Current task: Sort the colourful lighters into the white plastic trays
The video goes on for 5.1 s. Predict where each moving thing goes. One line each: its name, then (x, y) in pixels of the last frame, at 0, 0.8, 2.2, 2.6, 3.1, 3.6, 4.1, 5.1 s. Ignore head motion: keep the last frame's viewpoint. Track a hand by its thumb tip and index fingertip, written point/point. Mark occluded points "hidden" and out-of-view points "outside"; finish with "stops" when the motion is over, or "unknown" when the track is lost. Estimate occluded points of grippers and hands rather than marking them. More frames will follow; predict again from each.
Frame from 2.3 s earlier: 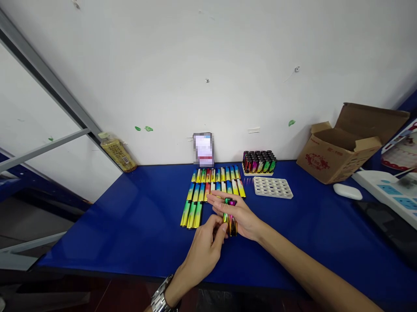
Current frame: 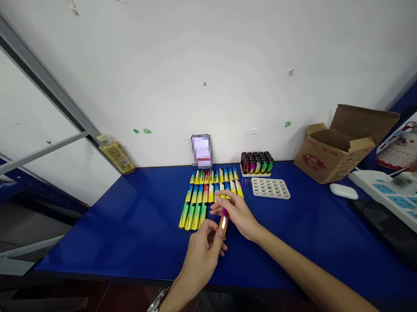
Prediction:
pink and gold lighter: (224, 220) (209, 218) (208, 213) stops
left hand: (223, 227)/(221, 235) (191, 216)/(191, 213) (205, 155)/(208, 159) (203, 177)/(204, 180) (200, 150)/(200, 155) (204, 180)/(205, 186) (249, 173)/(239, 155) (250, 155)/(253, 153)
right hand: (215, 197)/(214, 195) (211, 210)/(209, 209) (247, 189)/(245, 185) (254, 182)/(253, 179) (247, 172)/(248, 152) (242, 170)/(245, 154) (252, 178)/(251, 159) (252, 177)/(252, 160)

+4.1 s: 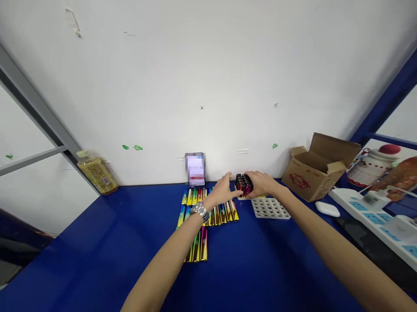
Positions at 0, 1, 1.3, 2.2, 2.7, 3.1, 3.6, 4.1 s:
pink and gold lighter: hidden (239, 178) (240, 175) (217, 245) (212, 245) (214, 245) (212, 242) (212, 242)
red and gold lighter: hidden (247, 183) (245, 181) (237, 230) (236, 252) (227, 248) (220, 243) (219, 241)
left hand: (243, 193)/(233, 174) (244, 174)/(246, 173) (241, 171)/(243, 172) (220, 224)/(218, 221) (220, 249)/(220, 237) (213, 265)/(218, 249) (211, 262)/(218, 245) (217, 255)/(221, 239)
right hand: (246, 198)/(244, 178) (246, 196)/(245, 178) (240, 188)/(241, 172) (238, 233)/(242, 238) (232, 263)/(230, 241) (229, 270)/(221, 241) (218, 265)/(218, 237) (221, 249)/(223, 227)

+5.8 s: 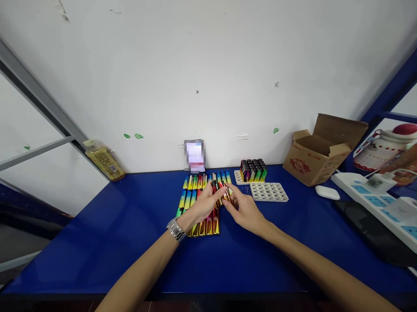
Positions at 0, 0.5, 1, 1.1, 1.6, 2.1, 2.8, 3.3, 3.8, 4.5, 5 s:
red and gold lighter: (227, 193) (227, 220) (227, 224) (226, 222) (222, 222) hidden hidden hidden (223, 219) stops
green and gold lighter: hidden hidden hidden hidden (213, 200) (229, 212) (230, 216) stops
red and gold lighter: hidden hidden hidden hidden (208, 204) (221, 210) (219, 206) (232, 211) (237, 215) hidden hidden
left hand: (225, 186)/(223, 184) (214, 191)/(211, 190) (216, 190)/(213, 192) (217, 190)/(214, 193) (219, 191)/(215, 193) (231, 195)/(228, 197) (221, 186)/(224, 192) (232, 192)/(235, 193) (180, 185)/(183, 183) (185, 196)/(183, 191) (187, 197)/(185, 192)
right hand: (226, 201)/(224, 184) (226, 222)/(225, 214) (228, 241)/(223, 216) (226, 239)/(221, 217) (219, 235)/(218, 215) (230, 210)/(235, 224) (234, 218)/(236, 224) (233, 214)/(237, 228) (240, 214)/(245, 228) (217, 207)/(223, 192) (216, 207)/(223, 191)

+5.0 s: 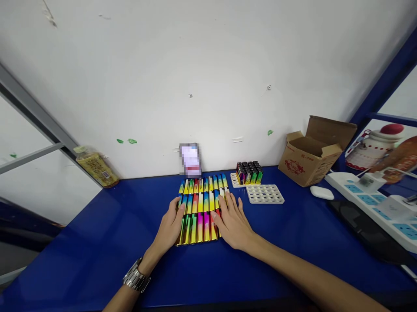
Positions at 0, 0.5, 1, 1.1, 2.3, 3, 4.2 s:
white tray holding upright lighters: (247, 177) (247, 177) (248, 176) (247, 176) (262, 186) (262, 185) (267, 182)
empty white plastic tray: (265, 194) (270, 193) (289, 196) (288, 193) (297, 189) stops
pink and gold lighter: hidden hidden hidden hidden hidden (238, 169) (214, 176)
left hand: (183, 203)/(181, 197) (227, 179)/(225, 173) (251, 180)/(243, 164) (251, 180)/(243, 165) (259, 190)/(257, 176) (245, 168)/(241, 166) (222, 172)/(220, 174)
right hand: (212, 212)/(219, 195) (243, 189)/(242, 191) (266, 182)/(263, 185) (268, 180)/(264, 180) (267, 186)/(257, 169) (268, 183)/(260, 167) (235, 179)/(232, 181)

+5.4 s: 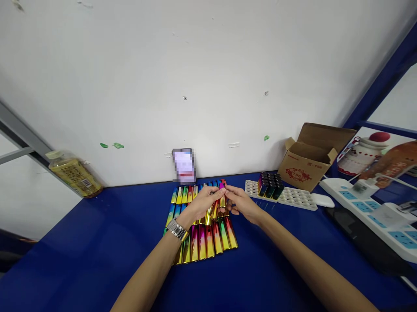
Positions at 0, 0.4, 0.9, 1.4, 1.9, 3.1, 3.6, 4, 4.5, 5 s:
pink and gold lighter: (222, 194) (233, 197) (232, 206) (230, 206) hidden (230, 204) stops
red and gold lighter: hidden hidden hidden (217, 202) (224, 204) (237, 230) stops
silver and gold lighter: hidden hidden hidden hidden hidden (219, 204) (230, 195) (231, 186) stops
silver and gold lighter: hidden hidden hidden hidden hidden (215, 207) (219, 206) (215, 205) (216, 205) (217, 197)
left hand: (229, 188)/(228, 196) (227, 186)/(216, 192) (223, 181)/(218, 189) (222, 181)/(219, 189) (223, 180)/(219, 186) (221, 180)/(221, 183) (223, 179)/(224, 178) (218, 175)/(221, 183) (220, 180)/(220, 183) (217, 181)/(215, 175)
right hand: (221, 189)/(219, 194) (232, 193)/(234, 200) (236, 200)/(236, 206) (234, 199)/(235, 203) (228, 196)/(229, 205) (240, 222)/(245, 236) (231, 193)/(232, 206) (234, 187)/(235, 189) (233, 186)/(234, 189) (222, 202)/(226, 210)

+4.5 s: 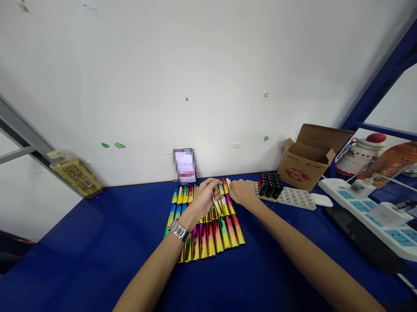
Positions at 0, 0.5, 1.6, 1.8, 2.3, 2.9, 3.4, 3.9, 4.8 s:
white tray holding upright lighters: (265, 190) (265, 190) (265, 190) (265, 190) (267, 188) (264, 188) (264, 188) (263, 180) (264, 180)
silver and gold lighter: (217, 205) (218, 197) (236, 203) (235, 202) hidden hidden hidden hidden hidden
bunch of metallic lighters: hidden hidden hidden hidden hidden (263, 178) (252, 175) (241, 188) (231, 204)
left hand: (221, 179)/(221, 183) (217, 181)/(216, 175) (223, 180)/(223, 181) (228, 183)/(229, 186) (267, 194)/(259, 167) (274, 192)/(272, 175) (260, 169)/(253, 165) (246, 180)/(243, 176) (242, 195)/(237, 191)
right hand: (233, 186)/(234, 189) (222, 201)/(227, 210) (237, 207)/(241, 210) (237, 205)/(241, 210) (272, 192)/(275, 173) (265, 191)/(269, 172) (265, 191)/(268, 172) (264, 183)/(268, 166) (246, 203)/(240, 204)

